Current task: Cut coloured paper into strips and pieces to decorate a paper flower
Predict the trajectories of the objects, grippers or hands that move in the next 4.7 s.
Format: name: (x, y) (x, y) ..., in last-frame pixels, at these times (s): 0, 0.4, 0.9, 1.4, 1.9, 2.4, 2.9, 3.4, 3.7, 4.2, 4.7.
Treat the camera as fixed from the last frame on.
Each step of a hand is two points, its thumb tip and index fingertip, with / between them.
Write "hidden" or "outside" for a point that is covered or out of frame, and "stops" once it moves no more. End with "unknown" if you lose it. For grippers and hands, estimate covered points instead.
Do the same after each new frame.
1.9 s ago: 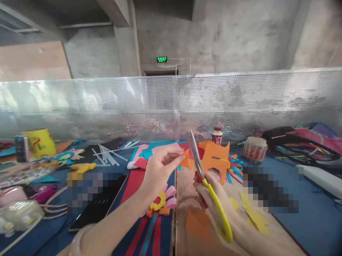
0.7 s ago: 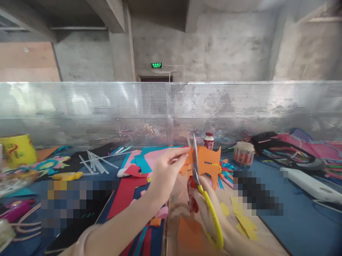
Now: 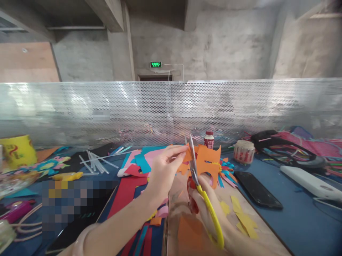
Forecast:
yellow and red handled scissors: (198, 187) (198, 188) (198, 188) (198, 188) (198, 188) (198, 188) (197, 188) (198, 188) (198, 188) (198, 189) (205, 177)
small orange paper piece: (189, 154) (187, 152) (187, 151) (187, 151) (186, 151) (185, 151) (185, 152) (186, 152) (186, 152) (186, 152) (180, 150)
left hand: (184, 154)/(190, 148) (184, 152)/(188, 148) (183, 153)/(188, 147) (184, 153)/(188, 147) (183, 153)/(188, 147) (183, 153)/(187, 148) (183, 153)/(187, 148) (183, 153)/(187, 148) (183, 154)/(187, 147) (184, 153)/(187, 148) (178, 152)/(180, 147)
right hand: (190, 190)/(192, 190) (191, 192)/(191, 191) (190, 192)/(191, 191) (191, 195)/(191, 192) (189, 191)/(191, 192) (190, 193)/(193, 194) (189, 190)/(192, 196) (190, 192)/(191, 194) (188, 189)/(190, 194) (189, 191)/(192, 195) (195, 173)/(199, 183)

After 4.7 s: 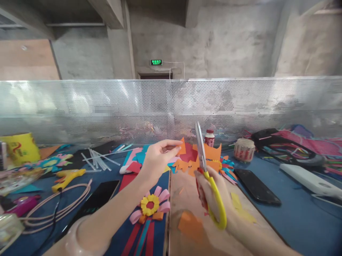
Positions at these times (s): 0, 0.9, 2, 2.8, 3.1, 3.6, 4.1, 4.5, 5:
yellow and red handled scissors: (206, 174) (193, 170) stops
small orange paper piece: (182, 147) (168, 172) (170, 177) (182, 190) (182, 194) (182, 194) (183, 195) (184, 197) (188, 197)
left hand: (180, 149)/(182, 145) (166, 169)/(169, 168) (168, 175)/(172, 175) (180, 188)/(184, 185) (180, 190)/(185, 188) (181, 190)/(185, 188) (181, 191)/(186, 189) (184, 192)/(187, 191) (187, 198)/(189, 191)
right hand: (196, 170)/(200, 180) (195, 169)/(194, 169) unknown

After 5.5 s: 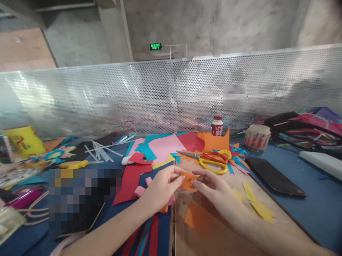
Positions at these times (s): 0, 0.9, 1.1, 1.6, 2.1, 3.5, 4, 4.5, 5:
small orange paper piece: (188, 181) (188, 181) (186, 180) (187, 182) (187, 183) (191, 176) (192, 177) (196, 180) (197, 180)
left hand: (186, 177)/(188, 176) (186, 172)/(188, 171) (185, 170)/(189, 170) (187, 173)/(189, 171) (187, 173)/(190, 174) (193, 183)/(193, 186) (192, 184)/(192, 190) (193, 189)/(192, 193) (195, 187)/(193, 192)
right hand: (194, 181)/(190, 176) (200, 181)/(188, 179) (200, 187)/(187, 177) (197, 186)/(187, 179) (191, 181)/(194, 187) (194, 178)/(193, 186) (193, 178)/(190, 181) (195, 178)/(192, 184) (195, 177)/(195, 185)

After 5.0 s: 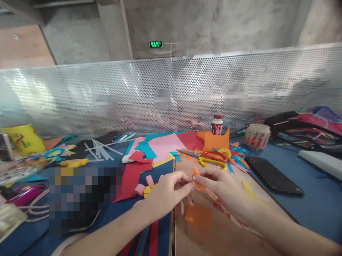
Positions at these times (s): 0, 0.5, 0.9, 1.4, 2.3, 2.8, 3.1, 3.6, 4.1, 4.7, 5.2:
small orange paper piece: (197, 178) (196, 178) (192, 176) (191, 176) (200, 190) (199, 194) (200, 197) (196, 188) (195, 207) (188, 194) (166, 159)
left hand: (194, 185)/(193, 190) (194, 184)/(191, 190) (192, 182)/(189, 188) (189, 178)/(185, 184) (195, 191)/(193, 196) (195, 194)/(192, 199) (195, 195)/(192, 199) (191, 187)/(188, 192) (195, 185)/(190, 195) (190, 177)/(185, 188) (164, 152)/(161, 160)
right hand: (195, 175)/(195, 183) (194, 176)/(192, 181) (193, 181)/(192, 188) (194, 185)/(191, 190) (194, 189)/(201, 195) (196, 183)/(200, 191) (200, 177)/(206, 188) (193, 182)/(208, 199) (191, 196)/(187, 210) (193, 198)/(196, 223) (199, 192)/(193, 198)

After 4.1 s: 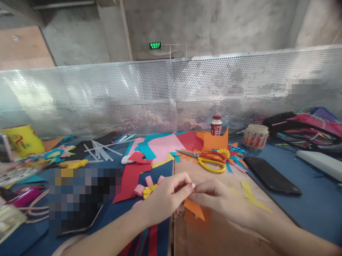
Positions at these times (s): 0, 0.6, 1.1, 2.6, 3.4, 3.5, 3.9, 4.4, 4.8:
small orange paper piece: (194, 207) (187, 194) (165, 160) (191, 179) stops
left hand: (194, 185)/(189, 195) (189, 178)/(184, 189) (163, 152)/(161, 160) (191, 179)/(191, 179) (185, 176)/(190, 174) (184, 176)/(190, 175) (189, 177)/(186, 174) (190, 180)/(188, 178) (190, 180)/(188, 177)
right hand: (190, 196)/(186, 210) (192, 198)/(195, 222) (198, 192)/(193, 198) (198, 175)/(190, 177) (199, 175)/(196, 174) (199, 176)/(195, 175) (199, 177)/(194, 178) (194, 179)/(189, 178) (195, 179)/(190, 178)

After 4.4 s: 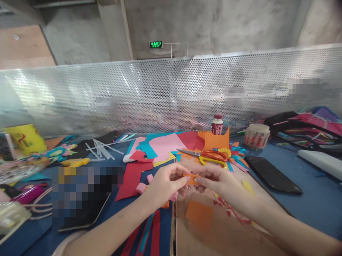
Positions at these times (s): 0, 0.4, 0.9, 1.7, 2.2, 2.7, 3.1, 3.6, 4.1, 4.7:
small orange paper piece: (192, 179) (192, 179) (191, 178) (190, 176) (192, 171) (195, 179) stops
right hand: (195, 178)/(190, 176) (197, 178)/(192, 177) (197, 179)/(192, 177) (198, 177)/(191, 176) (200, 172)/(203, 174) (202, 179)/(203, 178) (203, 179)/(202, 177) (203, 178)/(204, 178) (204, 181)/(205, 181) (207, 177)/(208, 181)

